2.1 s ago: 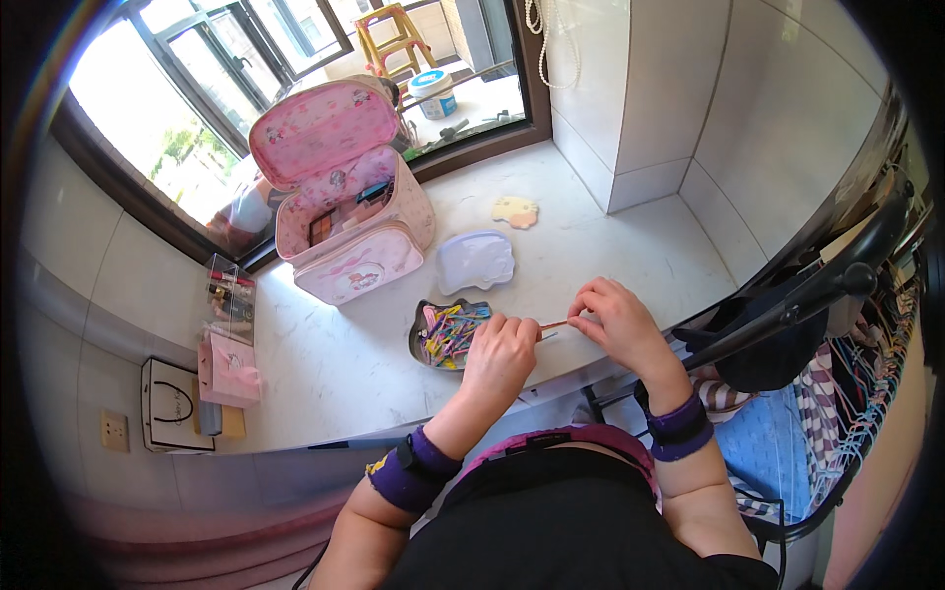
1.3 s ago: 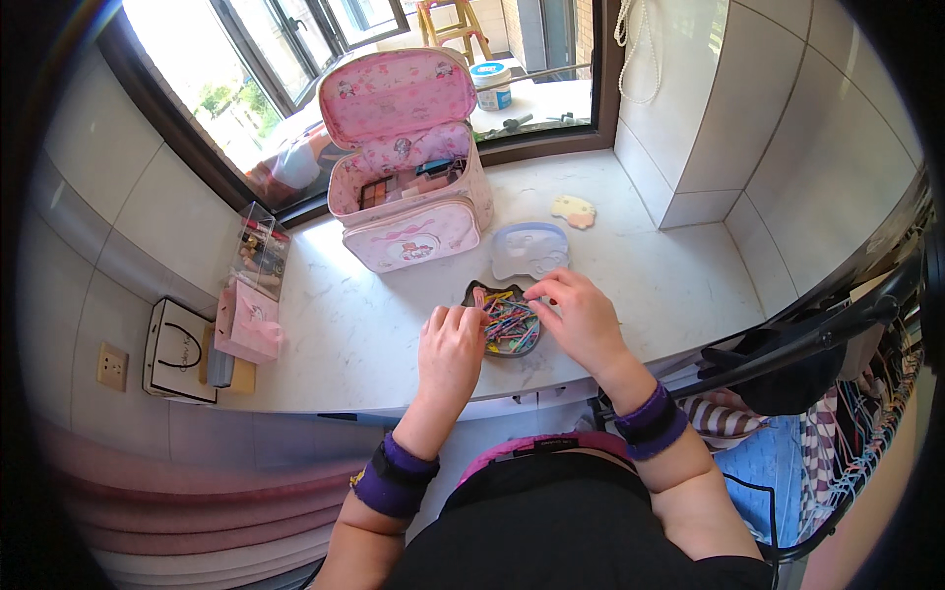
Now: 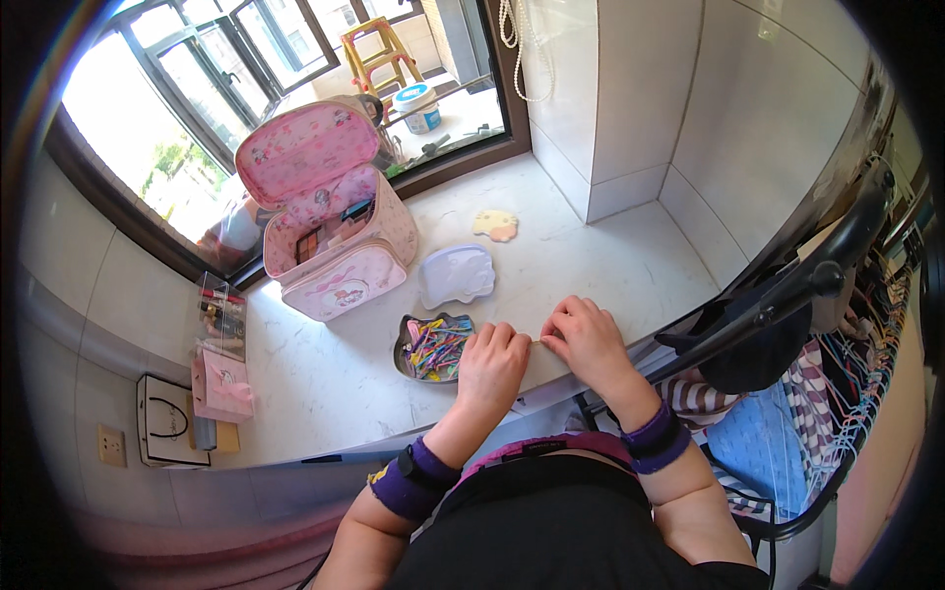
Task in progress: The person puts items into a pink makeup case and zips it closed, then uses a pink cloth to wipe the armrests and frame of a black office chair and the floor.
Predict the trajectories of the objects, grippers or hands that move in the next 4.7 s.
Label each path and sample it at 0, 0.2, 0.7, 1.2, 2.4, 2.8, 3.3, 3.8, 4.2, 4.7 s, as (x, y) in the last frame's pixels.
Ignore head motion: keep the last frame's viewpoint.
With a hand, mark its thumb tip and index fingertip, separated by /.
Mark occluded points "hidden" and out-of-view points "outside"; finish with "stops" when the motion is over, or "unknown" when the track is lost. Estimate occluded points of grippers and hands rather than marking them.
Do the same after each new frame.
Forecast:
Hello Kitty tin lid: (456, 276) (456, 276) (456, 276) (456, 276) (456, 276) (456, 276) (456, 276) (455, 276) (453, 269) (440, 330)
thin yellow hair clip: (534, 341) (522, 349) (443, 329) hidden hidden hidden hidden hidden hidden hidden
flat yellow and pink hair accessory: (495, 224) (495, 224) (495, 224) (488, 224) (541, 354) (508, 356) (429, 347) (441, 345) (441, 346) hidden
left hand: (522, 351)/(523, 345) (509, 354)/(508, 353) (435, 346)/(433, 336) (454, 356)/(452, 344) (534, 388)/(538, 348) (493, 383)/(486, 343) (444, 381)/(430, 346) (459, 381)/(445, 346) (454, 380)/(438, 341) (415, 348)/(409, 324)
right hand: (548, 340)/(552, 334) (535, 350)/(540, 343) (459, 334)/(461, 325) (496, 249)/(492, 233) (555, 392)/(550, 359) (528, 357)/(527, 346) (447, 338)/(445, 316) (491, 297)/(485, 288) (481, 280)/(482, 277) (458, 295)/(454, 294)

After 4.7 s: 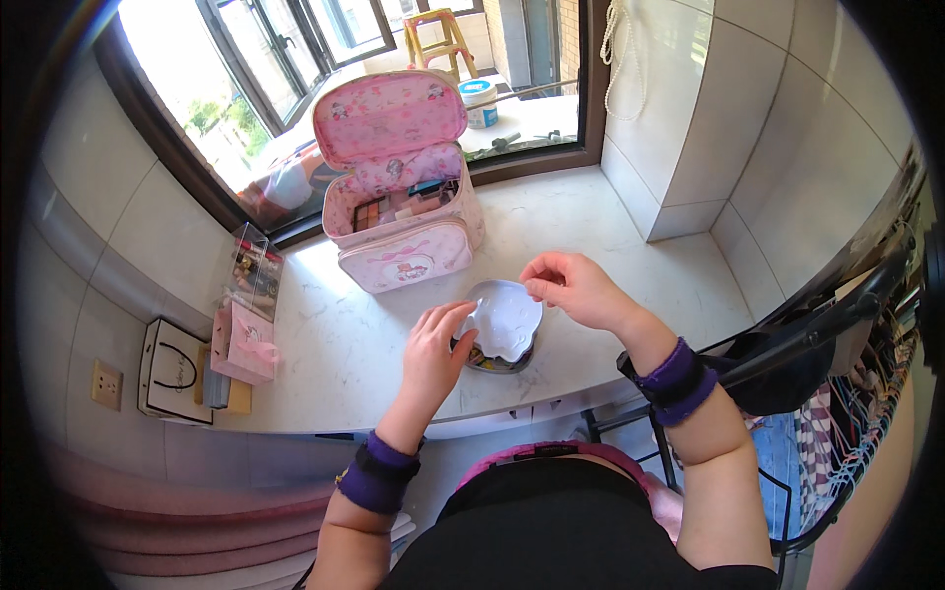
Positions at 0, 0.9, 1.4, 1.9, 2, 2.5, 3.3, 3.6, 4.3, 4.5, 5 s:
cat-shaped tin of hair clips: (496, 358) (496, 358) (496, 358) (487, 356) (486, 356) (478, 353) (318, 206) (339, 199) hidden hidden hidden
Hello Kitty tin lid: (502, 319) (484, 321) (490, 333) (497, 336) (497, 336) (498, 338) (374, 194) (373, 195) (368, 217) stops
left hand: (473, 333)/(471, 308) (441, 313)/(443, 278) (468, 313)/(467, 291) (474, 360)/(474, 314) (475, 361)/(477, 314) (478, 370)/(480, 317) (355, 244)/(333, 202) (370, 242)/(357, 211) (353, 204)/(342, 157) (358, 206)/(347, 166) (315, 283)/(293, 245)
right hand: (528, 287)/(523, 286) (526, 333)/(524, 303) (523, 333)/(528, 303) (517, 366)/(525, 314) (517, 367)/(526, 315) (515, 372)/(509, 302) (388, 230)/(404, 169) (366, 228)/(398, 190) (401, 132)/(396, 111) (403, 136)/(394, 105) (368, 175)/(355, 148)

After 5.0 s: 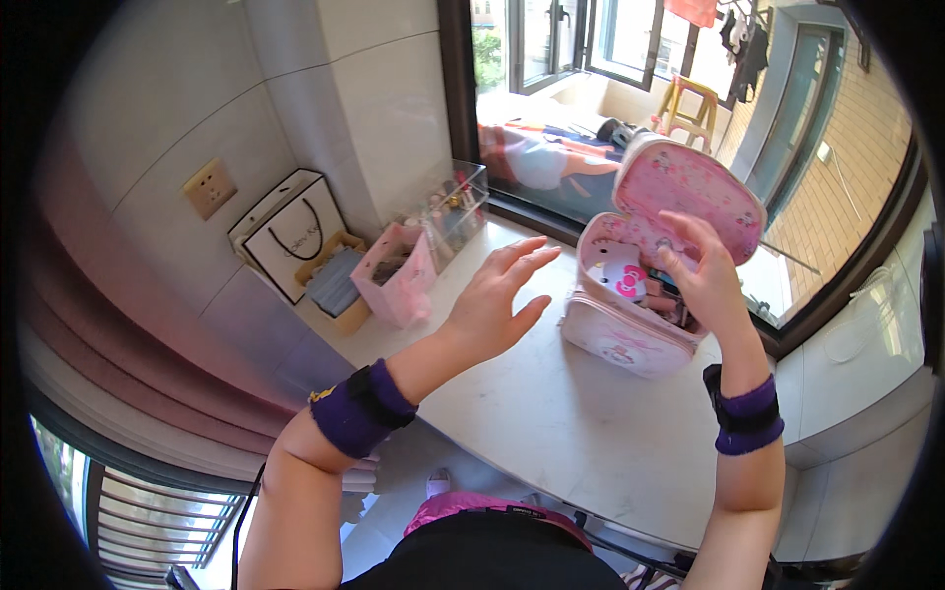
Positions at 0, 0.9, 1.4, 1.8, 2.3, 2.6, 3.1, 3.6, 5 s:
box of blue packets: (338, 286) (356, 291) (375, 362) (477, 379) (489, 377) (564, 338) (687, 270) (683, 282) (695, 314)
left hand: (544, 301)/(555, 252) (325, 310)/(326, 304) (342, 351)/(345, 315) (423, 409)/(443, 343) (456, 401)/(475, 332) (506, 361)/(533, 273) (647, 289)/(658, 214) (654, 287)/(651, 241) (678, 290)/(704, 276)
right hand: (665, 253)/(668, 216) (365, 348)/(366, 331) (418, 395)/(419, 380) (538, 404)/(531, 364) (506, 417)/(531, 345) (583, 391)/(619, 297) (697, 309)/(719, 247) (681, 309)/(702, 265) (694, 267)/(686, 254)

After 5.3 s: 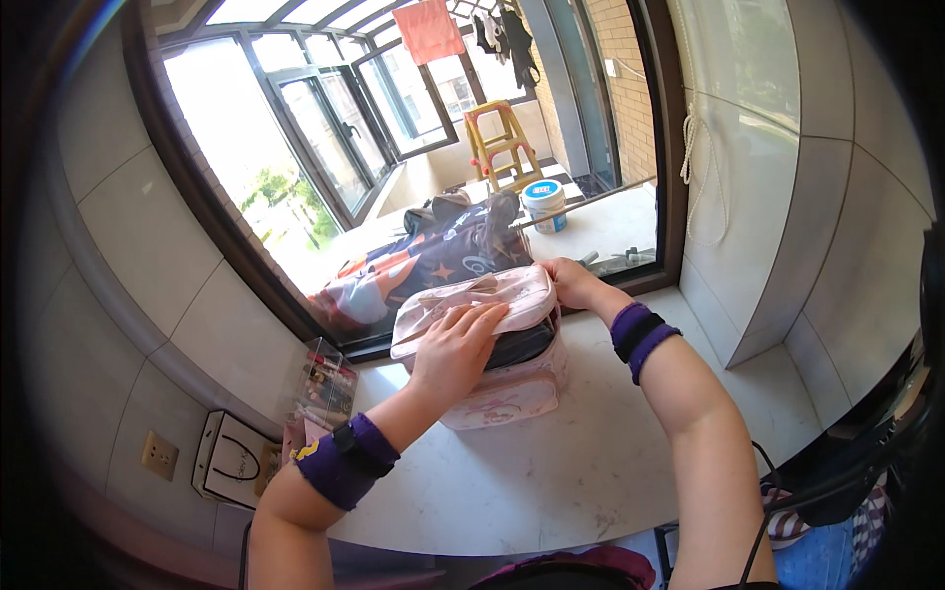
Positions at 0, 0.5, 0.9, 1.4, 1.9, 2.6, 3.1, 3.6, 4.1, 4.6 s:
pink makeup case: (487, 350) (485, 351) (475, 357) (463, 362) (470, 364) (491, 358) (503, 348) (506, 358) (633, 366) (670, 323)
left hand: (494, 338)/(505, 306) (505, 365)/(525, 325) (517, 372)/(528, 316) (512, 395)/(516, 384) (480, 400)/(481, 399) (403, 357)/(404, 359) (422, 324)/(422, 325) (485, 421)/(481, 413) (584, 403)/(561, 376) (633, 342)/(613, 314)
right hand: (530, 288)/(524, 285) (576, 309)/(583, 306) (556, 371)/(567, 368) (524, 407)/(530, 397) (526, 371)/(527, 363) (568, 344)/(571, 339) (576, 341)/(579, 335) (577, 369)/(584, 365) (655, 439)/(658, 428) (653, 467)/(681, 420)

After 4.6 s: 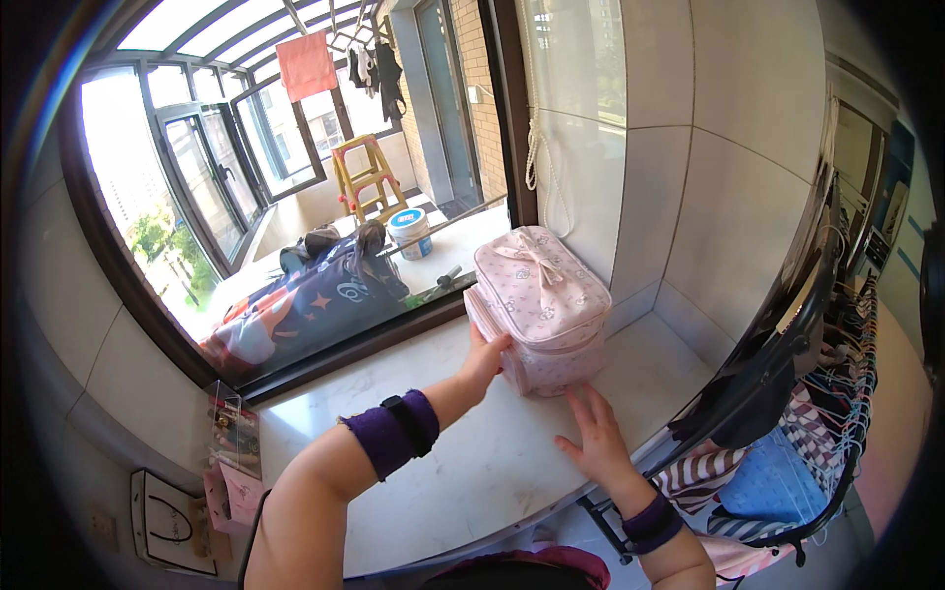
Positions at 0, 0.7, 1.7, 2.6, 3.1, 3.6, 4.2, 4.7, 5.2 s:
small cardboard box of white items: (206, 525) (206, 525) (211, 530) (310, 492) (385, 371) (404, 365) (419, 351) (417, 344) (417, 344)
small pink gift bag: (233, 499) (233, 499) (210, 520) (330, 481) (433, 360) (442, 347) (451, 322) stops
left hand: (509, 336)/(486, 316) (529, 422)/(495, 376) (232, 552)/(220, 547) (346, 531)/(348, 524) (414, 402)/(417, 399) (401, 397)/(376, 367) (416, 381)/(404, 357) (488, 434)/(505, 393) outside
right hand: (558, 440)/(571, 392) (562, 433)/(569, 391) (267, 528)/(248, 507) (393, 489)/(405, 478) (471, 368)/(472, 351) (462, 422)/(461, 391) (464, 428)/(461, 385) (466, 528)/(473, 498) outside

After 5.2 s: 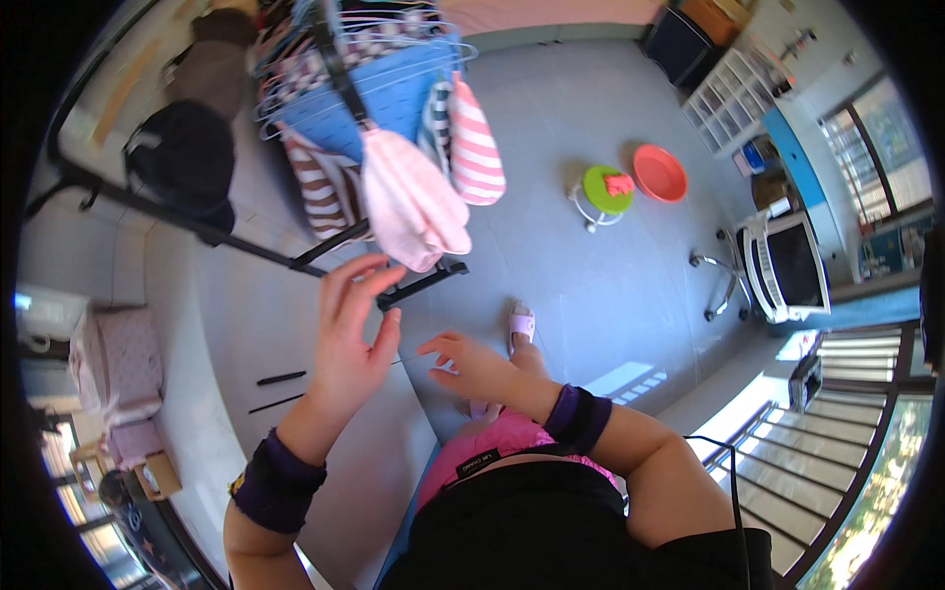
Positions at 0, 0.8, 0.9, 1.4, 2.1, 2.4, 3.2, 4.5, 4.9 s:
pink cloth: (619, 184) (619, 184) (619, 184) (619, 184) (617, 184) (616, 186) (753, 181) hidden hidden
black office chair with white frame: (780, 268) (780, 268) (780, 268) (780, 268) (780, 268) (780, 268) (780, 268) (771, 230) (764, 212)
left hand: (385, 313)/(391, 268) (555, 265)/(556, 255) (568, 255)/(568, 247) (610, 216)/(611, 208) (595, 193)/(593, 190) (602, 198)/(600, 196) (743, 190)/(738, 188) (777, 186)/(779, 184) (768, 171)/(772, 167)
right hand: (436, 377)/(423, 357) (620, 230)/(615, 222) (630, 225)/(625, 218) (636, 200)/(632, 201) (602, 194)/(607, 194) (605, 194)/(607, 198) (759, 246)/(747, 245) (796, 238)/(796, 252) (793, 219)/(793, 234)

